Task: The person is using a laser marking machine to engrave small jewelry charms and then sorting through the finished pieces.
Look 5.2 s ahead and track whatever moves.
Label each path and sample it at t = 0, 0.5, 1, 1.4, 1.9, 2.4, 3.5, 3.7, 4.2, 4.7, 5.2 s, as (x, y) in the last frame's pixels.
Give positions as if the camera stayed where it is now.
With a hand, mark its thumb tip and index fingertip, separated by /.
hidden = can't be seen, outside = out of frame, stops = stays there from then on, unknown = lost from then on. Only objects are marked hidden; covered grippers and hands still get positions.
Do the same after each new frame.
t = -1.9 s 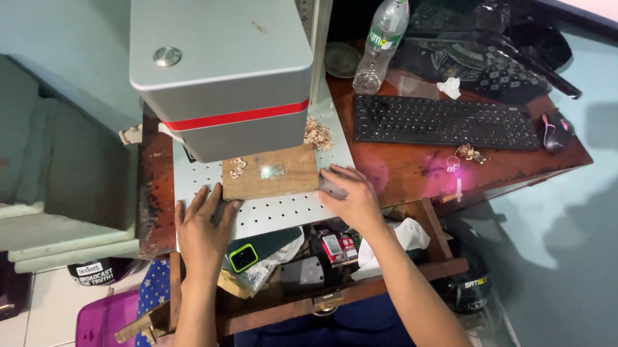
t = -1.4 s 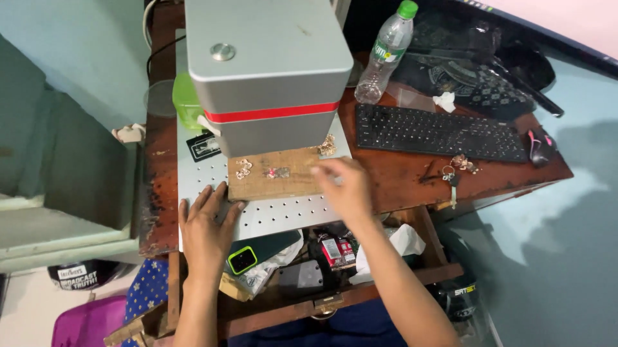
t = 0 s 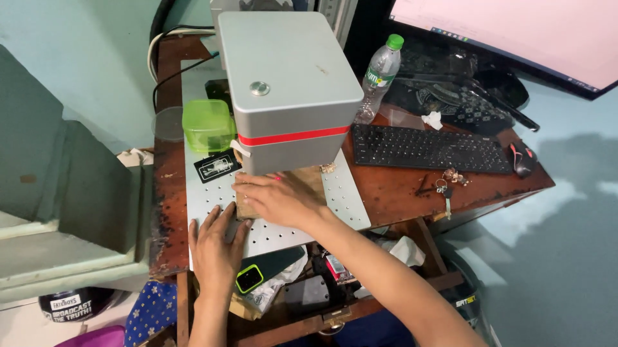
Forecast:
small bunch of rose-gold charms: (246, 196) (273, 194) (301, 193) stops
small rose-gold charm: hidden (263, 200) (263, 200) (263, 200) (253, 216) (258, 223) (259, 230) (259, 228) hidden hidden hidden
left hand: (249, 223)/(232, 204) (250, 224)/(232, 205) (250, 224)/(233, 205) (250, 224)/(233, 205) (264, 235)/(250, 213) (258, 234)/(257, 221) (257, 240)/(254, 233) (258, 239)/(256, 233) (249, 245)/(245, 231) (256, 238)/(261, 239) (255, 239)/(255, 237)
right hand: (248, 201)/(233, 186) (296, 201)/(279, 194) (310, 198)/(293, 184) (278, 197)/(267, 192) (256, 219)/(263, 222) (262, 225)/(263, 223) (263, 237)/(254, 227) (264, 234)/(261, 230) (265, 236)/(261, 230) (276, 238)/(267, 234) (269, 232)/(268, 225)

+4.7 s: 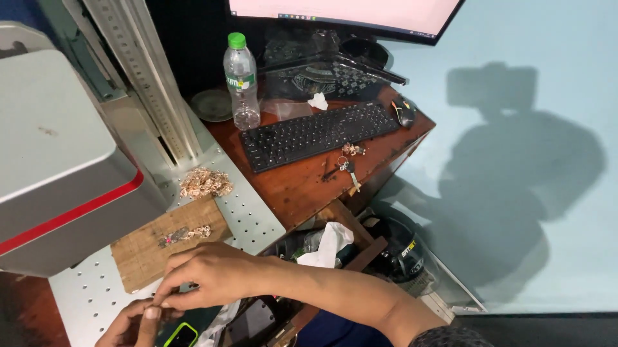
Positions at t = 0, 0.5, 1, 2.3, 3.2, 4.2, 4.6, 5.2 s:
small rose-gold charm: hidden hidden (159, 296) (170, 242) stops
left hand: (157, 303)/(167, 299) (158, 304)/(158, 301) (161, 304)/(164, 295) (120, 304)/(134, 292) (149, 290)/(115, 276) (147, 288)/(123, 275) (147, 288)/(121, 276) (147, 291)/(112, 276)
right hand: (168, 302)/(156, 300) (155, 299)/(151, 292) (157, 299)/(155, 298) (172, 238)/(172, 245) (233, 240)/(225, 211) (234, 242)/(227, 214) (234, 241)/(227, 213) (212, 228)/(207, 205)

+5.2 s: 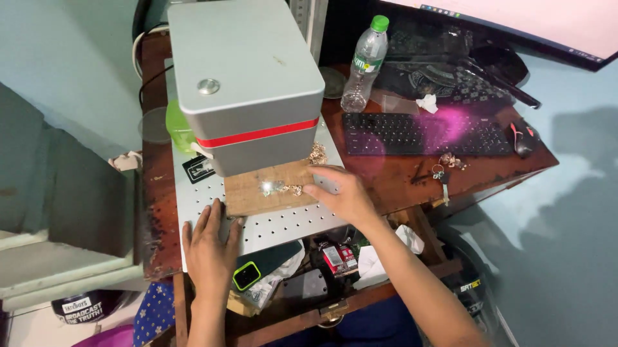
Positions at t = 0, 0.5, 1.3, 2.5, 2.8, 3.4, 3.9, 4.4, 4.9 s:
small rose-gold charm: (267, 190) (263, 193) (267, 187) (251, 228) (265, 203) (266, 191) stops
left hand: (238, 222)/(216, 200) (240, 222)/(217, 200) (241, 228)/(221, 202) (253, 235)/(255, 233) (251, 226)/(247, 213) (246, 225)/(247, 214) (241, 226)/(243, 215) (237, 226)/(216, 205) (238, 229)/(223, 217)
right hand: (306, 189)/(306, 168) (265, 195)/(267, 188) (275, 189)/(274, 192) (251, 229)/(256, 229) (271, 200)/(269, 199) (265, 194)/(266, 193) (264, 189)/(267, 186) (311, 212)/(316, 173) (312, 209)/(316, 179)

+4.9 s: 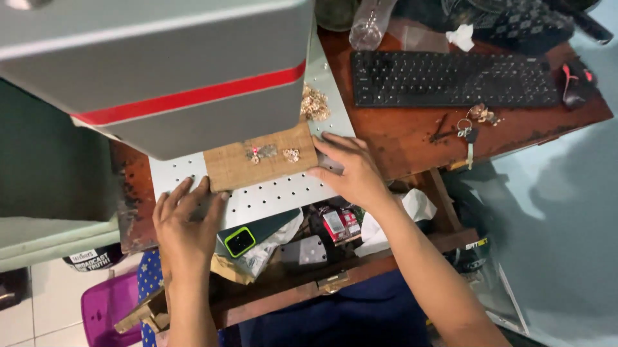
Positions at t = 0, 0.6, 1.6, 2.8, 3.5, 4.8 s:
small rose-gold charm: (255, 157) (255, 157) (255, 157) (251, 155) (238, 178) (287, 303)
left hand: (226, 197)/(206, 183) (225, 194)/(207, 183) (225, 193)/(208, 184) (205, 193)/(197, 178) (201, 194)/(197, 177) (301, 296)/(285, 255)
right hand: (311, 173)/(316, 138) (313, 172)/(316, 139) (313, 169)/(316, 137) (252, 158)/(260, 156) (241, 187)/(236, 175) (317, 294)/(298, 278)

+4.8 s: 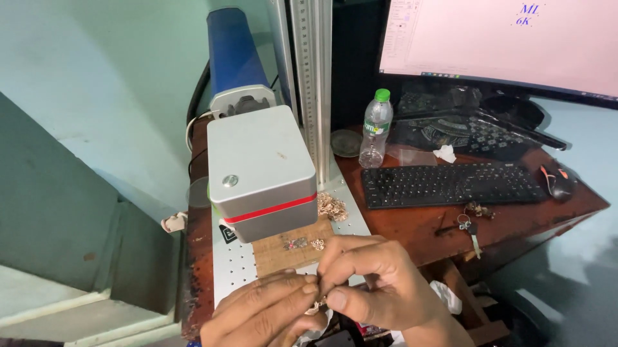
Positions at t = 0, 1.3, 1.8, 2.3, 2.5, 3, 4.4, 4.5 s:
small rose-gold charm: (315, 307) (326, 295) hidden hidden hidden hidden hidden hidden
left hand: (323, 312)/(313, 282) (321, 295)/(328, 293) (260, 306)/(283, 292) (281, 270)/(289, 267) (287, 248)/(287, 253) (287, 257)/(287, 252) (294, 269)/(284, 246) (296, 269)/(286, 247)
right hand: (328, 294)/(321, 297) (330, 292)/(326, 287) (341, 200)/(338, 192) (323, 219)/(320, 213) (311, 258)/(312, 239) (314, 245)/(311, 243) (301, 266)/(299, 258) (303, 262)/(299, 260)

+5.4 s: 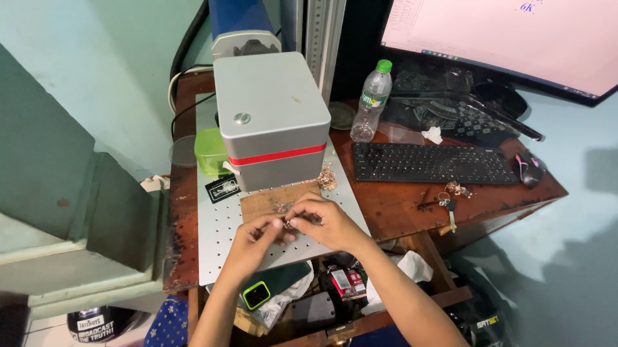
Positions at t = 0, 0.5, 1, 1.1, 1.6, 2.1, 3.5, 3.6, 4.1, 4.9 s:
small rose-gold charm: (287, 225) (283, 225) (282, 223) (280, 220) (279, 212) stops
left hand: (279, 221)/(290, 216) (284, 226)/(285, 225) (282, 227)/(282, 226) (280, 224)/(278, 224) (265, 212)/(264, 217) (277, 222)/(276, 217) (263, 244)/(231, 212) (261, 245)/(232, 215) (258, 241)/(237, 219) (258, 241)/(237, 219)
right hand: (292, 222)/(287, 219) (288, 226)/(286, 222) (285, 222)/(282, 219) (285, 220)/(282, 215) (285, 210)/(284, 206) (282, 211)/(282, 207) (320, 228)/(327, 188) (320, 227)/(327, 191) (321, 224)/(323, 194) (320, 223)/(322, 194)

